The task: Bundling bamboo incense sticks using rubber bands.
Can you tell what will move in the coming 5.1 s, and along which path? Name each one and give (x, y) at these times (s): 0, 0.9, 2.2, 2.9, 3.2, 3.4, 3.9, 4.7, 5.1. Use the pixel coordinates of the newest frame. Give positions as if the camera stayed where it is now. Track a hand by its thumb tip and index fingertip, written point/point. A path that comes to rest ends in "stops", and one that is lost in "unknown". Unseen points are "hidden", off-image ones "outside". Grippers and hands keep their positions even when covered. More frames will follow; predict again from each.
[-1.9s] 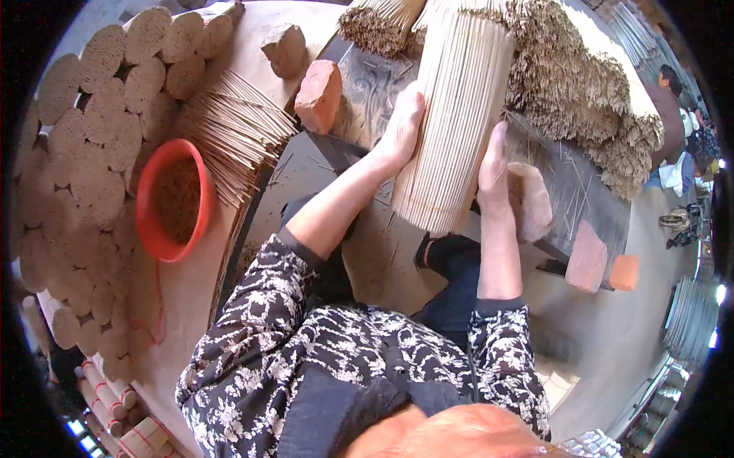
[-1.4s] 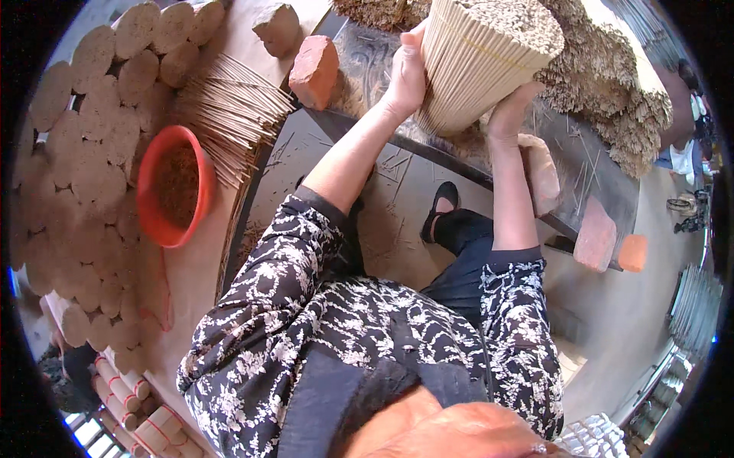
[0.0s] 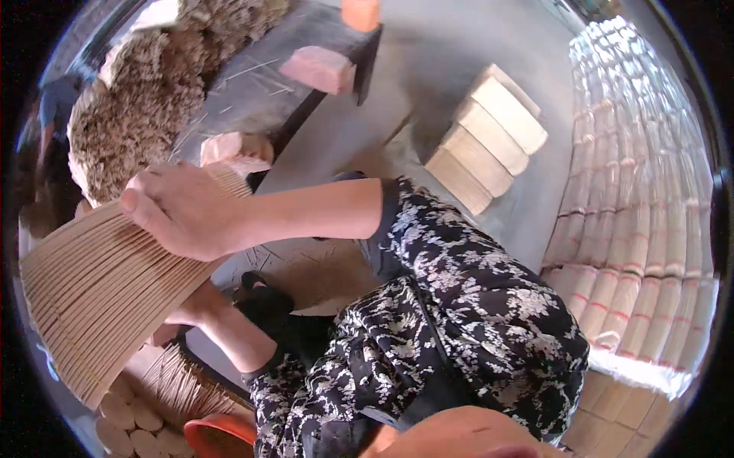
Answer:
neat cylindrical bundle of bamboo sticks: (120, 281) (409, 107) (506, 48) (482, 42) (489, 38) (489, 38) (489, 38) hidden hidden
left hand: (137, 289)/(137, 251) (369, 110)/(396, 106) (489, 46)/(501, 56) (452, 57)/(472, 79) (399, 68)/(419, 80) (361, 84)/(381, 96) (203, 154)/(225, 150) (86, 281)/(90, 263) (52, 297)/(58, 283)
right hand: (134, 198)/(142, 214) (450, 70)/(428, 86) (518, 27)/(513, 40) (493, 42)/(503, 38) (436, 58)/(421, 62) (395, 78)/(386, 95) (324, 82)/(322, 85) (144, 167)/(148, 166) (70, 140)/(77, 141)

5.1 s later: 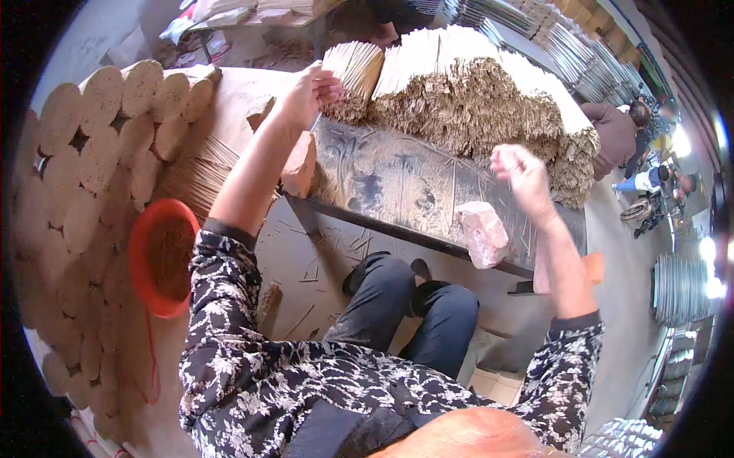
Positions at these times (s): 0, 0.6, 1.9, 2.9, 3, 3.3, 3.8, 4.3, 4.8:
loosely banded bundle of bamboo sticks: (470, 61) (470, 61) (470, 61) (468, 57) (465, 50) (462, 50) (447, 48) (431, 41) (434, 46)
left hand: (316, 64)/(330, 74) (368, 30)/(372, 44) (419, 37)/(422, 51) (428, 35)/(428, 47) (426, 28)/(425, 40) (413, 20)/(409, 34) (405, 15)/(405, 30) (409, 9)/(419, 35) (416, 10)/(435, 23)
right hand: (503, 154)/(494, 153) (495, 44)/(500, 56) (544, 96)/(549, 102) (486, 43)/(483, 51) (489, 33)/(485, 39) (484, 25)/(484, 37) (470, 14)/(460, 24) (460, 21)/(448, 31) (462, 15)/(450, 28)

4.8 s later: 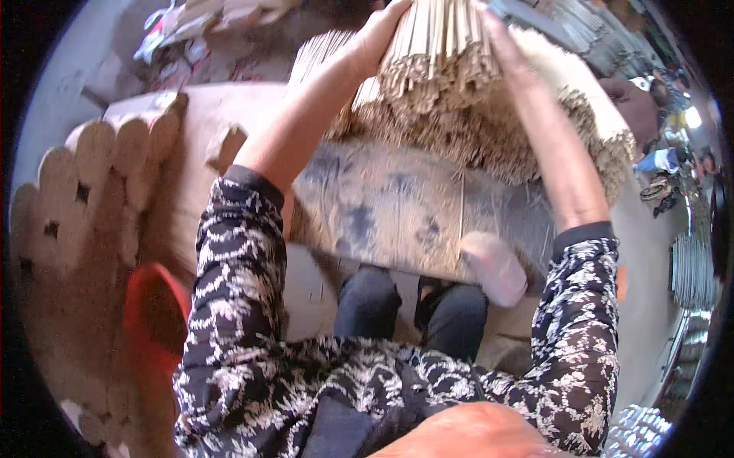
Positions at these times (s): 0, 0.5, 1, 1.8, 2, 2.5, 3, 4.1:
loosely banded bundle of bamboo sticks: (438, 48) (450, 116) (461, 85) (477, 70) (468, 66) (459, 66) (456, 72) (461, 75)
left hand: outside/(437, 14) (392, 21)/(398, 25) (348, 37)/(394, 28) (372, 76)/(389, 65) (393, 87)/(383, 64) (374, 95)/(392, 63) (387, 115)/(385, 85) (378, 106)/(370, 75)
right hand: (479, 4)/(460, 20) (548, 59)/(497, 32) (547, 86)/(503, 61) (511, 89)/(498, 78) (497, 93)/(484, 77) (495, 93)/(471, 78) (501, 95)/(478, 84) (470, 96)/(467, 78)

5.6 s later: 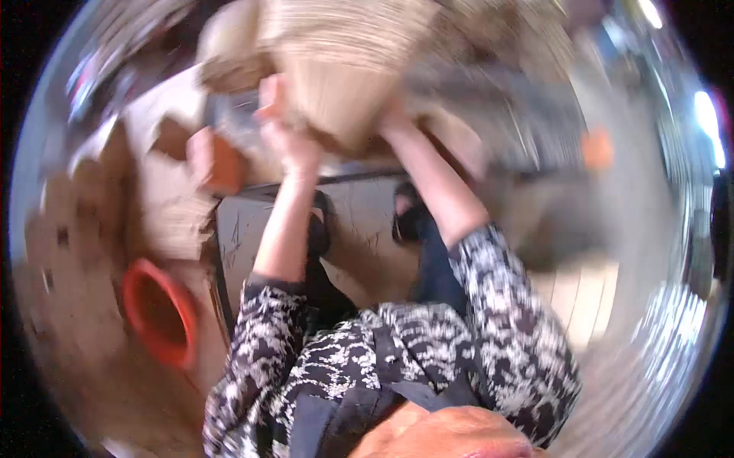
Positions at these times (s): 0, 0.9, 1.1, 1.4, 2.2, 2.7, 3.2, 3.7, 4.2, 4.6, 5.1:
loosely banded bundle of bamboo sticks: (344, 63) (281, 69) (314, 62) (322, 54) (344, 49) (341, 52) (345, 56) (325, 60) (272, 85) (273, 91) (303, 77)
left hand: (257, 104)/(285, 77) (234, 99)/(230, 88) (248, 116)/(267, 92) (252, 85)/(283, 62) (273, 89)/(291, 63) (272, 86)/(299, 62) (252, 82)/(284, 65) (257, 72)/(295, 64) (254, 70)/(298, 63) (250, 72)/(297, 63) (246, 71)/(293, 64)
right hand: (370, 69)/(362, 60) (336, 64)/(331, 58) (368, 51)/(353, 45) (385, 56)/(363, 48) (374, 60)/(372, 48) (376, 57)/(368, 45) (453, 7)/outside outside (274, 65)/outside (282, 66)/(282, 14) (311, 4)/outside

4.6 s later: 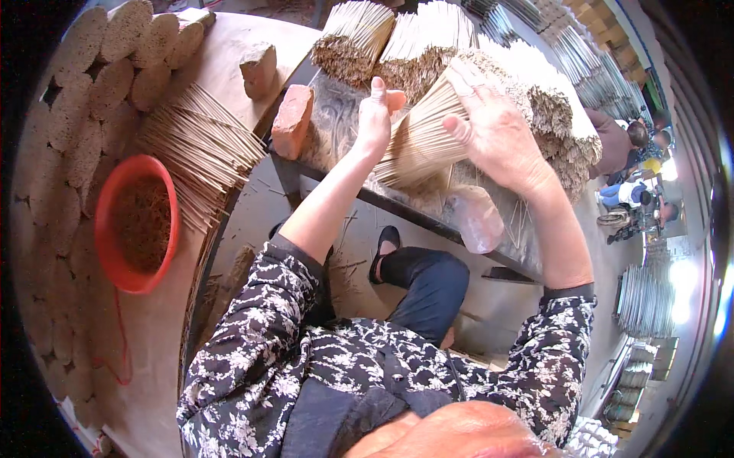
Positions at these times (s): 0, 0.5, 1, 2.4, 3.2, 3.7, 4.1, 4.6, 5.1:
pale pink stone chunk: (476, 218) (476, 218) (476, 218) (543, 247) (549, 244) stops
left hand: (374, 80)/(403, 96) (368, 77)/(400, 96) (384, 82)/(400, 83) (322, 68)/(348, 78) (341, 70)/(366, 82) (344, 69)/(369, 83) (346, 67)/(371, 84) (351, 74)/(375, 90) (342, 75)/(370, 89)
right hand: (453, 116)/(459, 72) (474, 76)/(471, 52) (542, 71)/(529, 62) (543, 236)/(550, 233) (446, 206)/(449, 194) (450, 147)/(452, 143) (428, 157)/(430, 142) (417, 199)/(422, 189) (400, 207)/(406, 204)

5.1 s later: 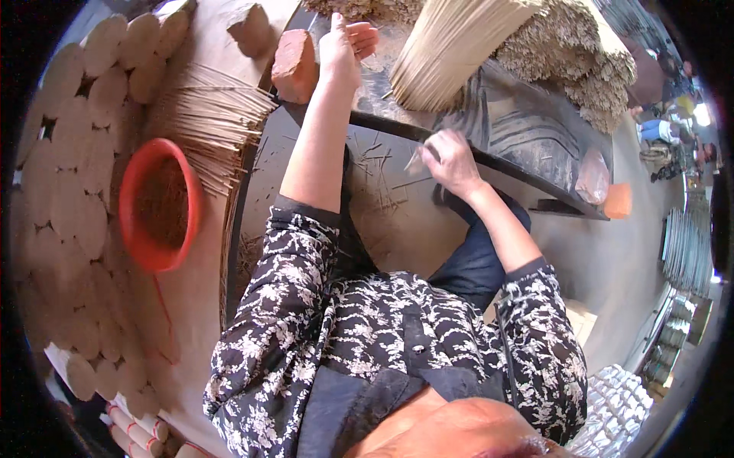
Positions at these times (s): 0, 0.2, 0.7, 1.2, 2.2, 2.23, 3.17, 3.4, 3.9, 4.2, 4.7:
loosely banded bundle of bamboo sticks: (453, 48) (453, 48) (453, 48) (453, 48) (463, 40) (459, 45) (431, 96) (429, 94) (436, 97) (430, 96) (428, 92)
left hand: (333, 17)/(369, 26) (331, 21)/(364, 29) (310, 16)/(348, 18) (330, 12)/(361, 18) (444, 64)/(400, 21) (441, 63)/(403, 26) (408, 71)/(424, 73) (415, 68)/(420, 70) (403, 68)/(416, 77) (400, 62)/(416, 70) (391, 66)/(409, 71)
right hand: (426, 145)/(433, 142) (403, 136)/(406, 122) (362, 87)/(365, 64) (397, 161)/(394, 149) (509, 50)/(468, 42) (510, 51)/(468, 45) (449, 90)/(441, 84) (437, 87)/(440, 79) (479, 124)/(480, 107) (449, 170)/(451, 157) (496, 91)/(473, 87)

